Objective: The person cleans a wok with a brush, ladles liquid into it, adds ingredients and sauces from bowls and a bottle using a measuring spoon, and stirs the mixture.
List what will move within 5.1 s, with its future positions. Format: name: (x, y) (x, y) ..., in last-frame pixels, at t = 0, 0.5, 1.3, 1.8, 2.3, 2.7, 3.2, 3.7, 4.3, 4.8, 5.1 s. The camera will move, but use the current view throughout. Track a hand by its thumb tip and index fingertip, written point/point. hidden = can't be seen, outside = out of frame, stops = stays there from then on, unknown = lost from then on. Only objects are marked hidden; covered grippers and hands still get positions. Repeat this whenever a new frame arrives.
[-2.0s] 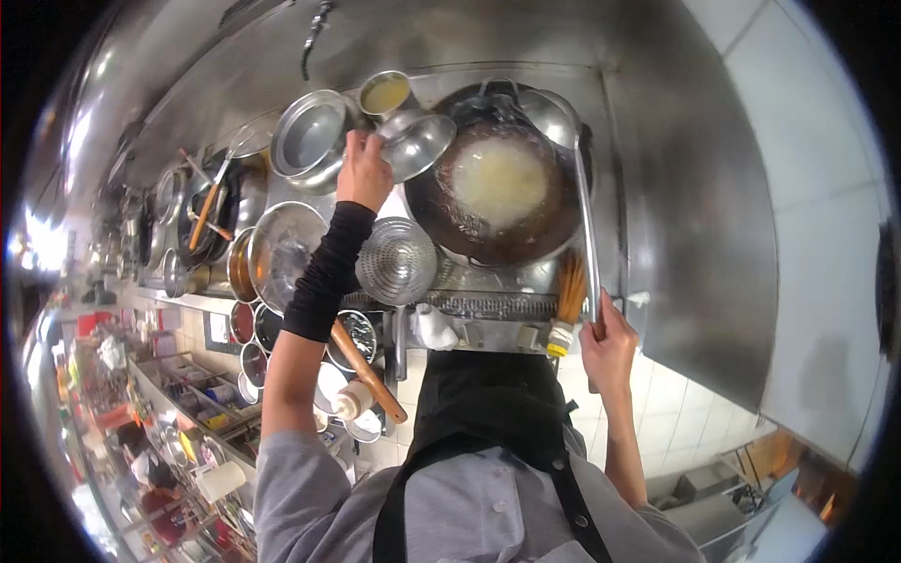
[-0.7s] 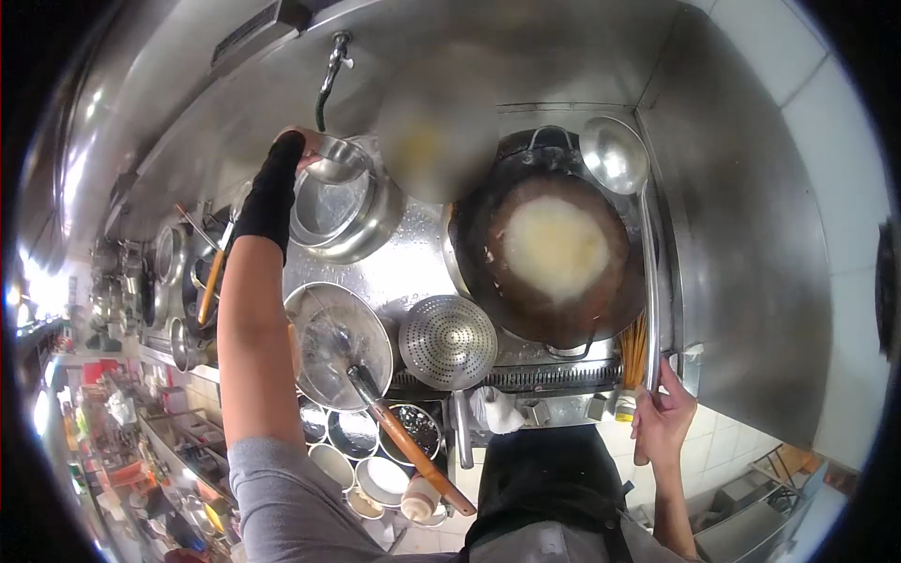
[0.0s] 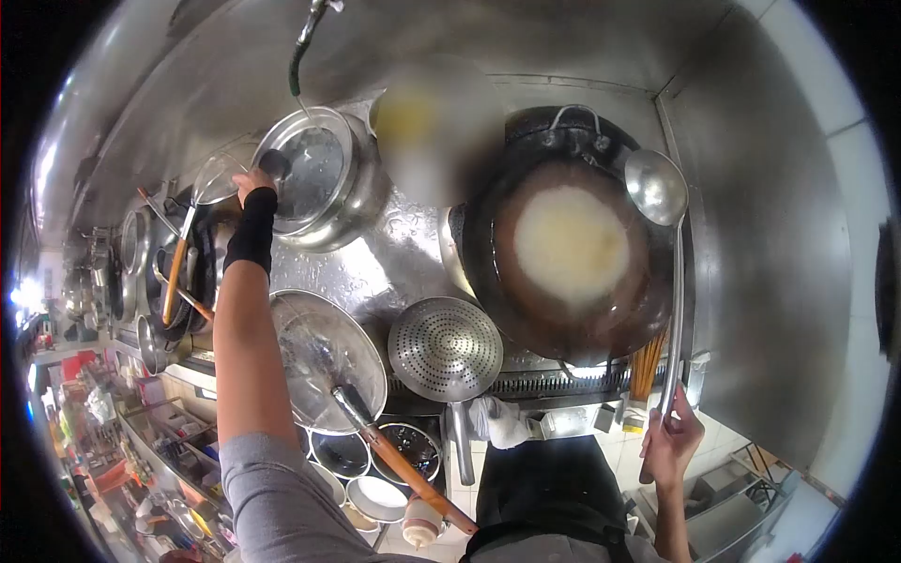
small steel bowl: (275, 169) (304, 167) (401, 154) (409, 332) (436, 456) (496, 492) (505, 500) (509, 493) stops
long steel ladle: (679, 296) (691, 308) (740, 352) (722, 359) (675, 391) (739, 405) (710, 362) (689, 403) (749, 377) (694, 365) (689, 402)
left hand: (260, 175)/(256, 180) (269, 173)/(266, 177) (377, 187)/(356, 190) (379, 362)/(368, 356) (435, 476)/(438, 479) (475, 522)/(472, 532) (483, 531)/(482, 538) (490, 527)/(487, 536) stops
right hand: (656, 414)/(676, 382) (670, 422)/(684, 390) (716, 452)/(735, 425) (706, 432)/(713, 407) (690, 421)/(682, 413) (725, 453)/(723, 428) (704, 410)/(706, 389) (693, 418)/(692, 423) (735, 438)/(737, 406) (689, 413)/(686, 407) (695, 416)/(695, 421)

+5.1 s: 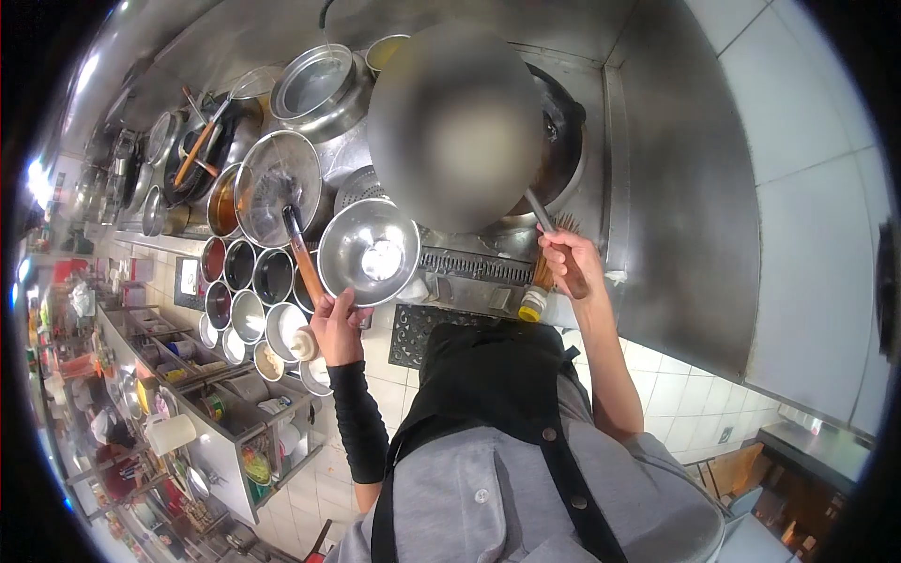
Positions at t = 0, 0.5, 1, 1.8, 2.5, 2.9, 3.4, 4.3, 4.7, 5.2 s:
long steel ladle: (538, 211) (567, 160) (561, 171) (563, 188) (552, 186) (522, 205) (562, 160) (520, 204) (523, 195) (527, 188)
right hand: (550, 231)/(552, 239) (573, 222)/(566, 205) (566, 233)/(570, 212) (564, 230)/(557, 221) (552, 237)/(557, 227) (543, 238)/(534, 236) (565, 224)/(561, 203) (538, 232)/(531, 233) (523, 247)/(521, 247) (530, 240)/(527, 237)

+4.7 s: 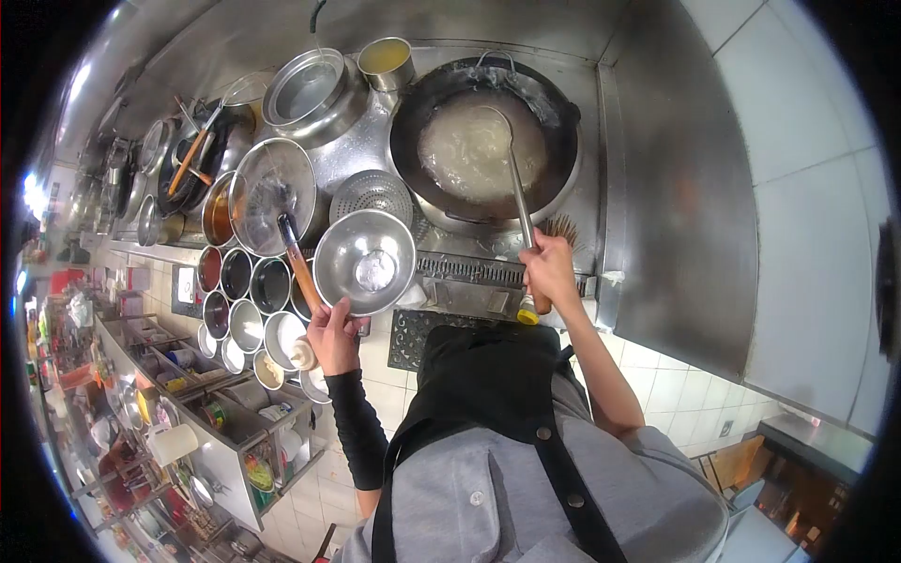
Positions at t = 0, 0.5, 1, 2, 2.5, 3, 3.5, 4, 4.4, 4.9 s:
small steel bowl: (365, 263) (358, 266) (361, 264) (360, 264) (355, 271) (360, 267) (363, 261) (359, 268) (358, 273) (352, 278)
long steel ladle: (520, 200) (524, 193) (550, 176) (576, 151) (548, 194) (525, 203) (566, 166) (539, 206) (519, 212) (522, 200)
left hand: (341, 300)/(336, 310) (337, 306)/(335, 306) (339, 303)/(335, 312) (338, 303)/(336, 310) (337, 311)/(333, 318) (340, 307)/(336, 315) (340, 299)/(336, 306) (337, 306)/(333, 315) (337, 311)/(333, 321) (332, 316)/(329, 327)
right hand: (521, 252)/(519, 252) (527, 245)/(524, 242) (557, 238)/(561, 222) (581, 233)/(583, 204) (550, 248)/(552, 240) (541, 245)/(537, 247) (583, 250)/(588, 213) (539, 249)/(537, 246) (527, 255)/(524, 255) (537, 236)/(535, 238)

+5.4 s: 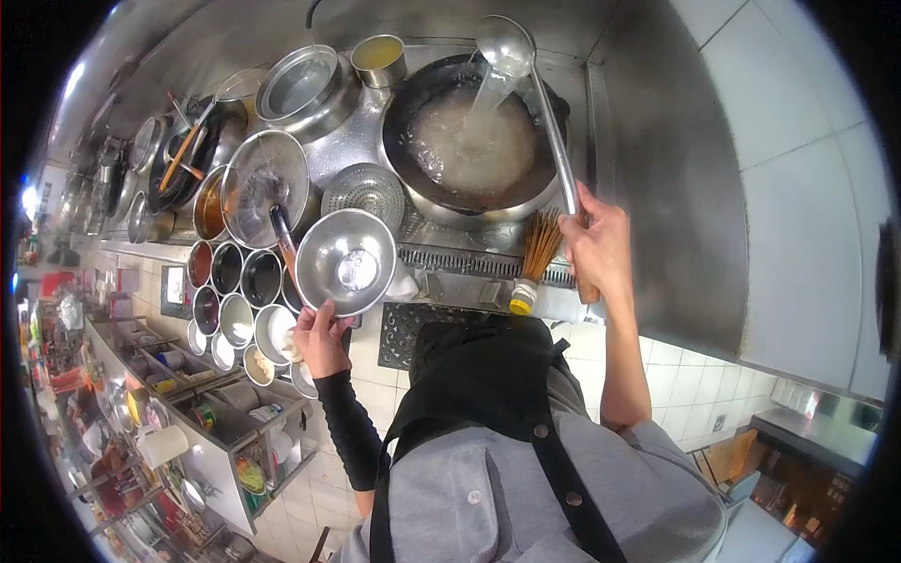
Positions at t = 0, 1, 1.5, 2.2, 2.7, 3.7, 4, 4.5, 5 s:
small steel bowl: (345, 263) (346, 265) (347, 267) (266, 355) (234, 472) (136, 368) (130, 308) (131, 287) (97, 334)
long steel ladle: (556, 145) (507, 190) (531, 156) (560, 304) hidden hidden hidden hidden hidden
left hand: (326, 302)/(323, 310) (328, 304)/(325, 314) (328, 305)/(326, 315) (252, 403)/(254, 406) (237, 503)/(241, 507) (129, 384)/(129, 385) (115, 369)/(114, 365) (93, 356)/(93, 355) (95, 380)/(96, 380)
right hand: (567, 221)/(569, 192) (509, 234)/(509, 237) (554, 238)/(559, 204) (546, 354)/(560, 333) (278, 422)/(269, 415) (154, 366)/(154, 370) (144, 314)/(145, 317) (145, 287)/(146, 288) (107, 328)/(110, 327)

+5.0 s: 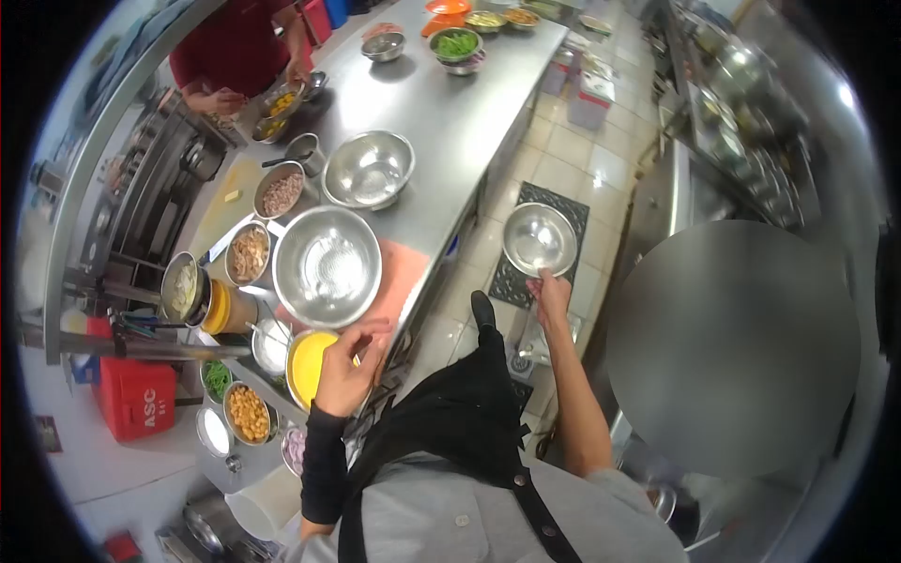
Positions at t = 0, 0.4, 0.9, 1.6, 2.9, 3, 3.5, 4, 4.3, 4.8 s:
small steel bowl: (539, 239) (414, 94) (306, 78) hidden hidden hidden hidden hidden hidden hidden
left hand: (383, 343)/(385, 328) (358, 238)/(355, 233) (359, 273)/(354, 271) (366, 559)/outside outside outside outside outside outside outside
right hand: (540, 269)/(538, 268) (429, 102)/(428, 108) (399, 69)/(401, 76) (481, 320)/(487, 314) (283, 541)/(280, 537) (280, 542)/(277, 538) (268, 560)/(266, 557) (286, 536)/(284, 533) (284, 540)/(284, 536) outside

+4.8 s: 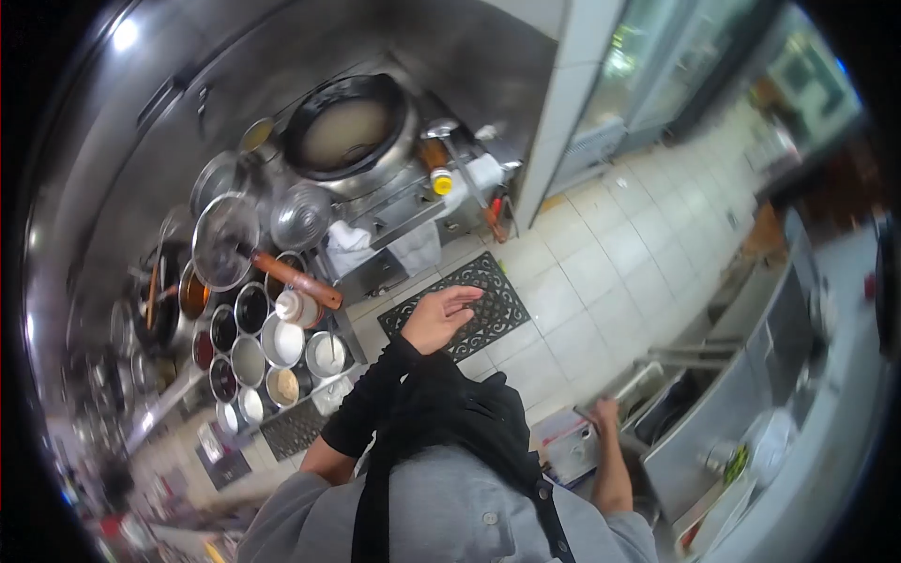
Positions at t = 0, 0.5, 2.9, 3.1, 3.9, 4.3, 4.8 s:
steel measuring spoon: outside outside outside outside (196, 434) (209, 289) (224, 309)
left hand: (470, 314)/(477, 294) (358, 245)/(382, 273) outside outside (229, 454)/(234, 444) (327, 438)/(331, 434) (420, 452)/(425, 447)
right hand: (594, 403)/(592, 403) (487, 265)/(483, 267) (279, 499)/(282, 498) (270, 509)/(275, 509) (222, 435)/(230, 439) (234, 280)/(236, 279) (245, 295)/(246, 295)

